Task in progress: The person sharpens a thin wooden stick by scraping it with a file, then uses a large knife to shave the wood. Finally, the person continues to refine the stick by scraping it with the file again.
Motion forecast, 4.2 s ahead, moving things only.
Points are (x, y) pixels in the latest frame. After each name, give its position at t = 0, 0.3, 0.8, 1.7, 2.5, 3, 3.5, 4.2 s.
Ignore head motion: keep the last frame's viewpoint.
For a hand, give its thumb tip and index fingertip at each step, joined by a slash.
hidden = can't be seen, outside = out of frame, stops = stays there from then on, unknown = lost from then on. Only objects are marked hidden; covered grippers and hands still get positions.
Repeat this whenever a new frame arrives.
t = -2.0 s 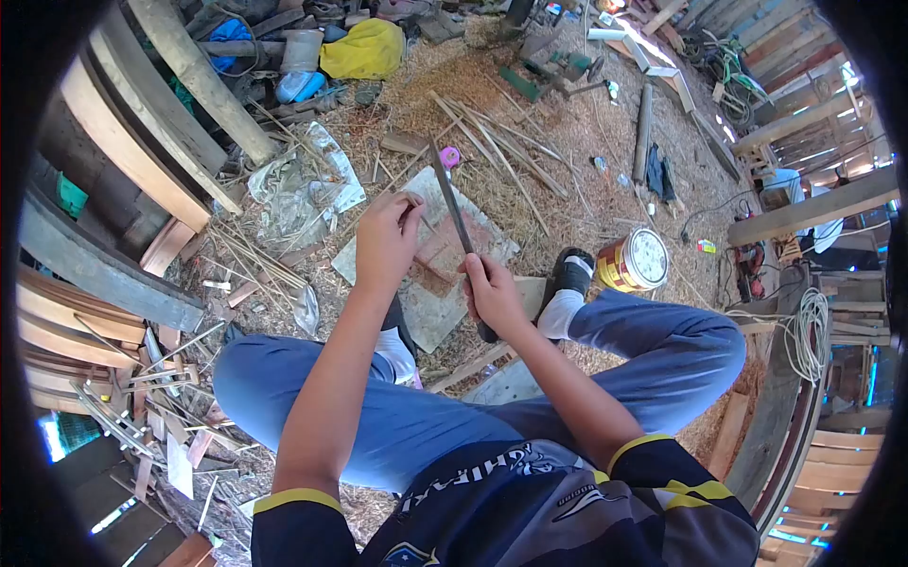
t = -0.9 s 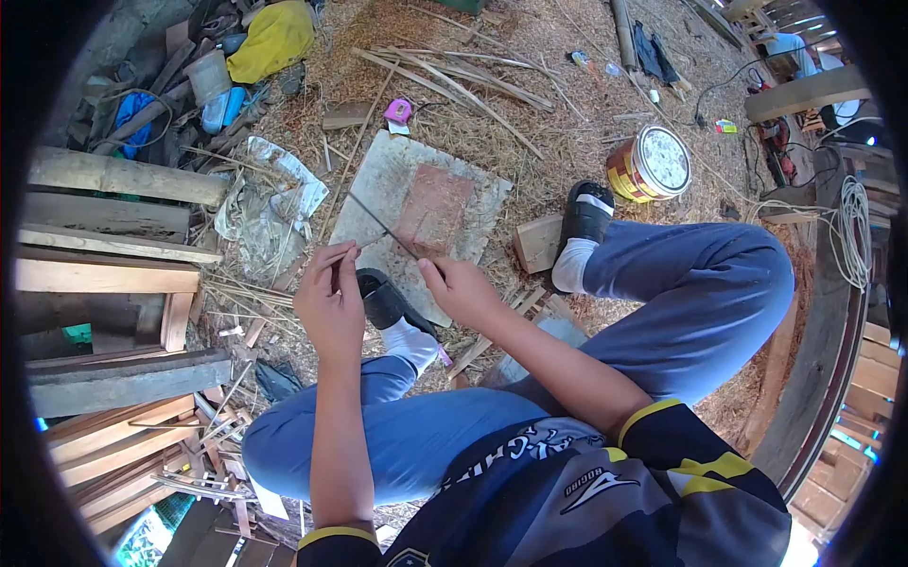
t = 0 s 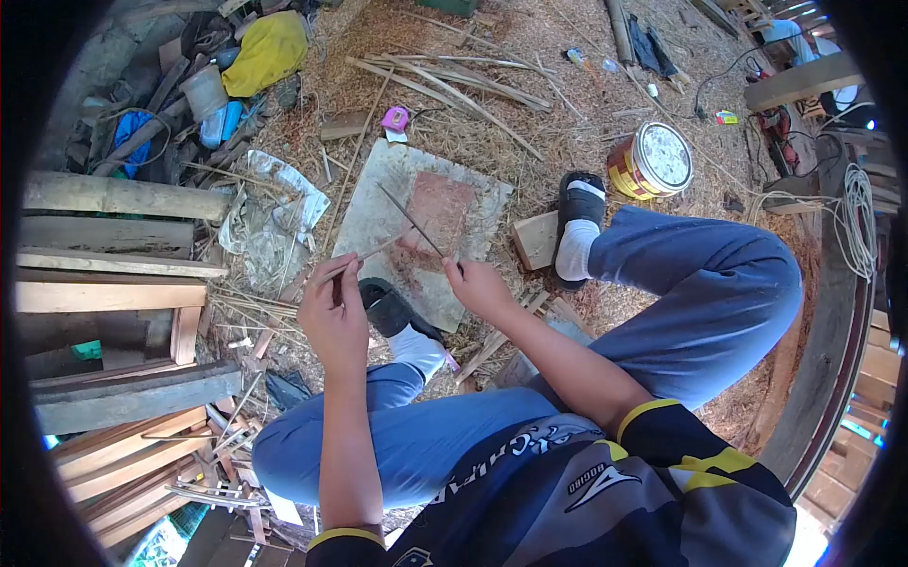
large knife with black handle: (420, 231) (426, 234) (388, 237) (372, 240) (408, 238) (385, 238) (396, 249) (388, 246)
left hand: (350, 265)/(354, 261) (344, 261)/(348, 257) (347, 265)/(350, 258) (361, 268)/(365, 259) (371, 271)/(375, 260) (367, 269)/(372, 260) (363, 266)/(369, 255) (382, 278)/(387, 269)
right hand: (441, 263)/(455, 277) (448, 263)/(459, 277) (423, 270)/(436, 278) (424, 274)/(432, 276) (440, 267)/(445, 270) (436, 273)/(445, 274) (426, 274)/(432, 278) (436, 282)/(434, 276)

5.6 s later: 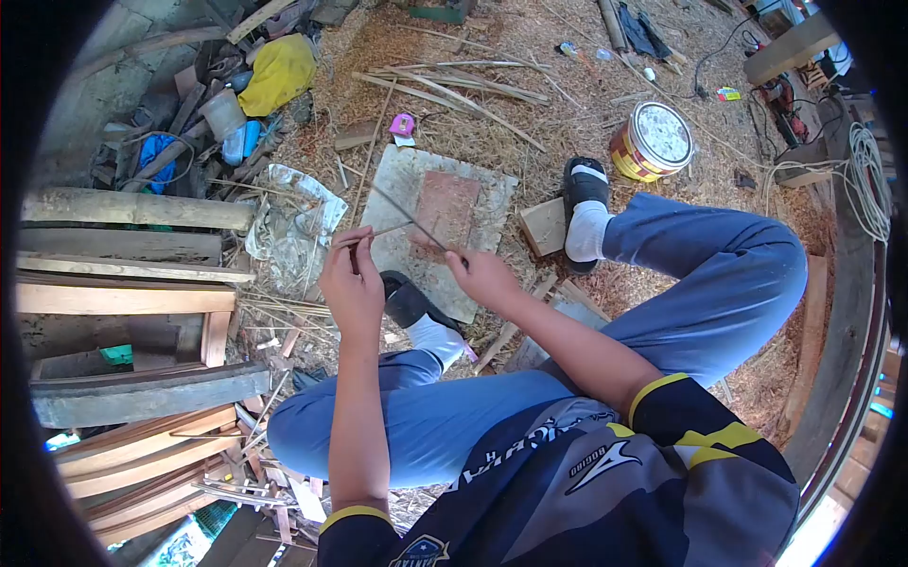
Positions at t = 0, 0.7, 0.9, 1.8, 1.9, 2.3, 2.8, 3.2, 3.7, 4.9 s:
large knife with black handle: (420, 227) (424, 231) (391, 238) (418, 231) (414, 238) (429, 232) (428, 232) (437, 234) (405, 239) (393, 238)
left hand: (362, 241)/(368, 236) (353, 237)/(356, 235) (349, 239)/(352, 238) (351, 237)/(351, 234) (352, 237)/(352, 236) (348, 237)/(350, 237) (352, 232)/(353, 234) (353, 233)/(353, 233) (349, 232)/(349, 234) (343, 234)/(345, 240)
right hand: (450, 254)/(464, 269) (449, 262)/(461, 277) (431, 272)/(444, 283) (450, 265)/(465, 278) (449, 268)/(465, 282) (457, 265)/(470, 278) (460, 265)/(473, 278) (467, 265)/(480, 281) (432, 263)/(443, 277) (432, 268)/(443, 280)

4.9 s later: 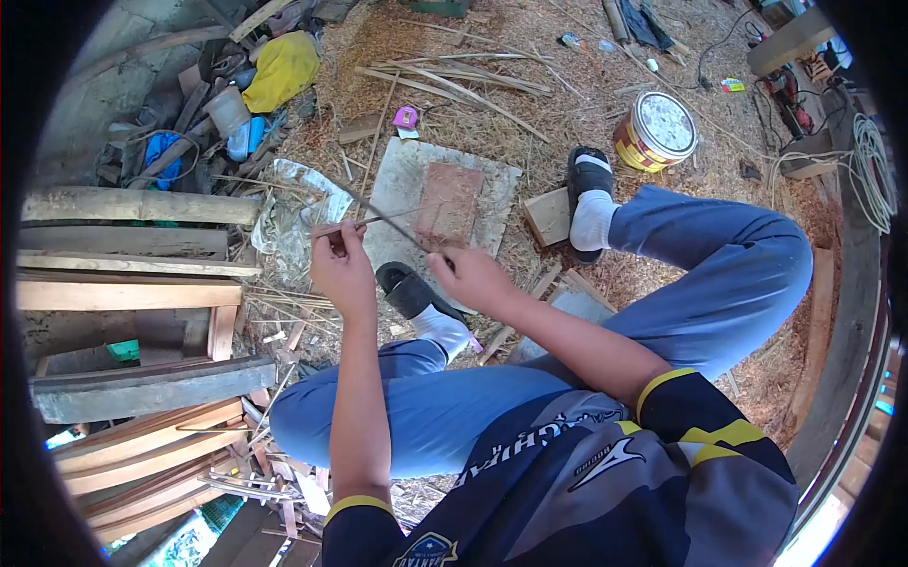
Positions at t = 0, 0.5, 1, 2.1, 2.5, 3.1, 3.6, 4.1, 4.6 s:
large knife with black handle: (396, 227) (426, 223) (422, 222) (405, 223) (401, 224) (422, 218) (397, 224) (417, 219) (418, 223)
right hand: (434, 256)/(446, 268) (452, 251)/(464, 266) (452, 254)/(467, 265) (437, 253)/(444, 260) (432, 254)/(444, 264) (449, 245)/(456, 252) (434, 254)/(443, 258) (446, 246)/(455, 251) (448, 247)/(455, 251)

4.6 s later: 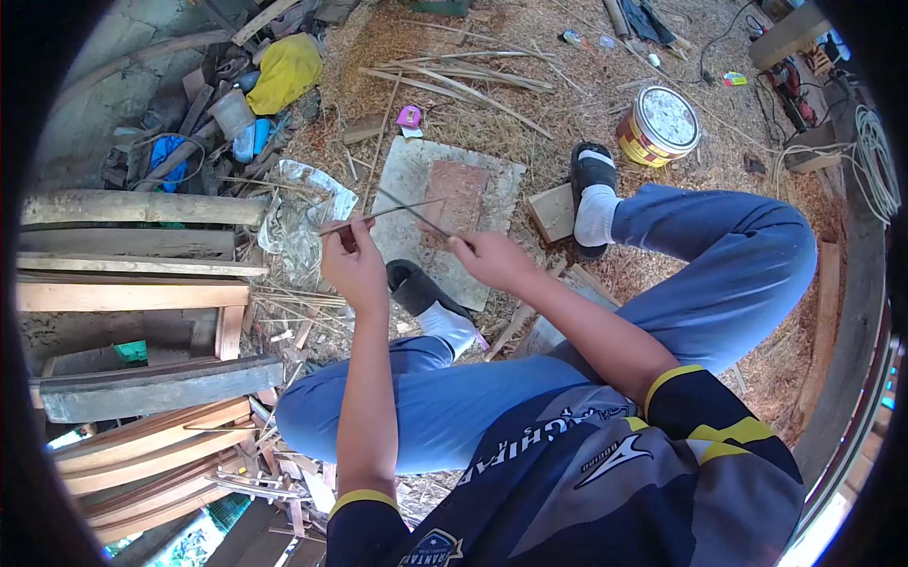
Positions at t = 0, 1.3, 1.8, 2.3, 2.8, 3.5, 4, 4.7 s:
large knife with black handle: (421, 220) (467, 217) (588, 60) hidden hidden hidden hidden outside
thin wooden stick: (386, 211) (379, 210) (332, 102) hidden hidden outside outside hidden
left hand: (355, 218)/(358, 225) (338, 213)/(341, 219) (220, 228)/(231, 237) (197, 170)/(229, 172) (115, 100)/(149, 116) outside outside/(445, 18) outside
right hand: (452, 242)/(459, 247) (488, 235)/(501, 251) (593, 61)/(582, 101) unknown

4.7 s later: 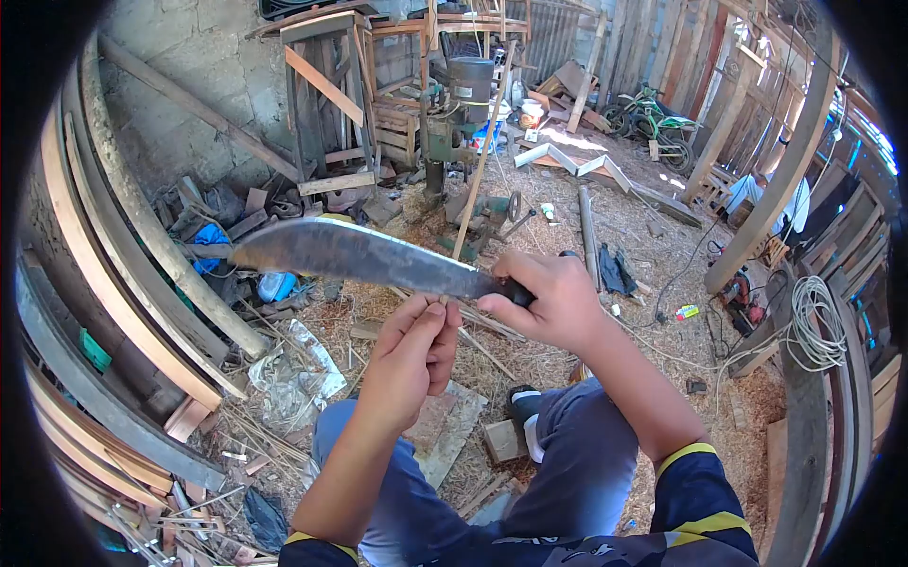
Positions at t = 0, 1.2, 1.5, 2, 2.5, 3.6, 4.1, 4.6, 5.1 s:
large knife with black handle: (404, 264) (431, 268) (428, 279) (439, 301) (476, 238) (577, 200) (582, 198) (591, 204) (520, 215)
thin wooden stick: (477, 181) (484, 188) (487, 184) (490, 190) (492, 203) (512, 248) (533, 278) (528, 324) (488, 300)
left hand: (437, 304)/(457, 319) (446, 315)/(460, 337) (450, 314)/(459, 338) (452, 323)/(463, 347) (454, 333)/(460, 357) (456, 356)/(458, 378) (480, 360)/(487, 380) (501, 353)/(515, 363) (485, 327)/(496, 340)
right hand: (478, 305)/(510, 285) (495, 302)/(529, 279) (495, 309)/(529, 286) (501, 321)/(531, 297) (526, 287)/(549, 273) (598, 242)/(599, 254) (592, 227)/(574, 263) (562, 249)/(559, 256) (525, 268)/(525, 288)

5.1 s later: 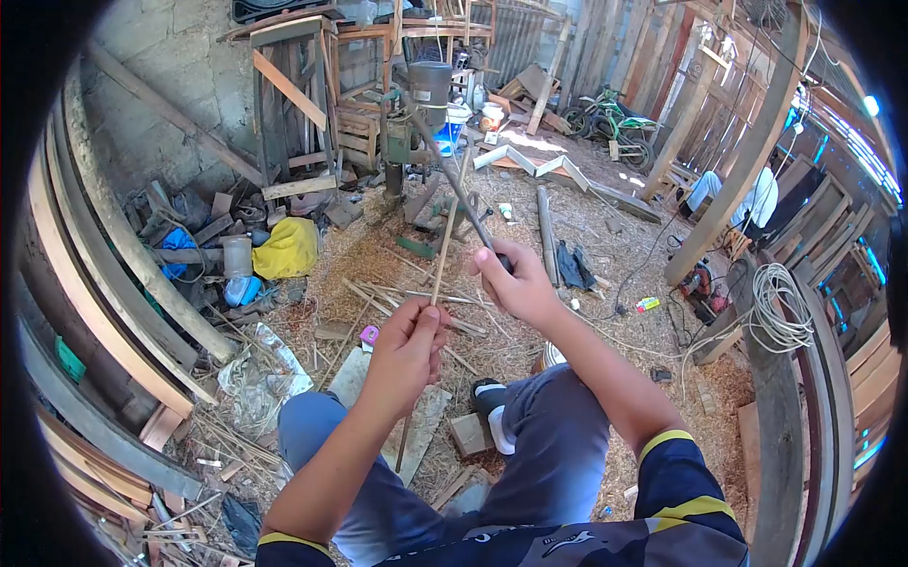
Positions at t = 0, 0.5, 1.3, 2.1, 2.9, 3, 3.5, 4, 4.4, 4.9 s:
large knife with black handle: (467, 206) (400, 288) (428, 288) (515, 186) (399, 304) (401, 303) (477, 335) (546, 356) stops
thin wooden stick: (437, 283) (428, 272) (432, 319) (437, 321) (423, 332) (425, 333) (504, 316) (573, 337) (580, 342) (541, 387)
left hand: (436, 308)/(447, 321) (419, 312)/(431, 326) (425, 338)/(434, 358) (426, 359)/(435, 374) (425, 336)/(438, 330) (426, 338)/(439, 330) (479, 361)/(481, 383) (544, 373)/(541, 387) (559, 376)/(558, 385) (528, 406)/(529, 415)
right hand: (472, 254)/(474, 274) (454, 313)/(485, 293) (482, 299)/(509, 283) (530, 238)/(541, 250) (456, 325)/(487, 298) (459, 324)/(491, 297) (533, 360)/(550, 335) (590, 355)/(596, 357) (591, 357)/(598, 363) (591, 356)/(598, 365)

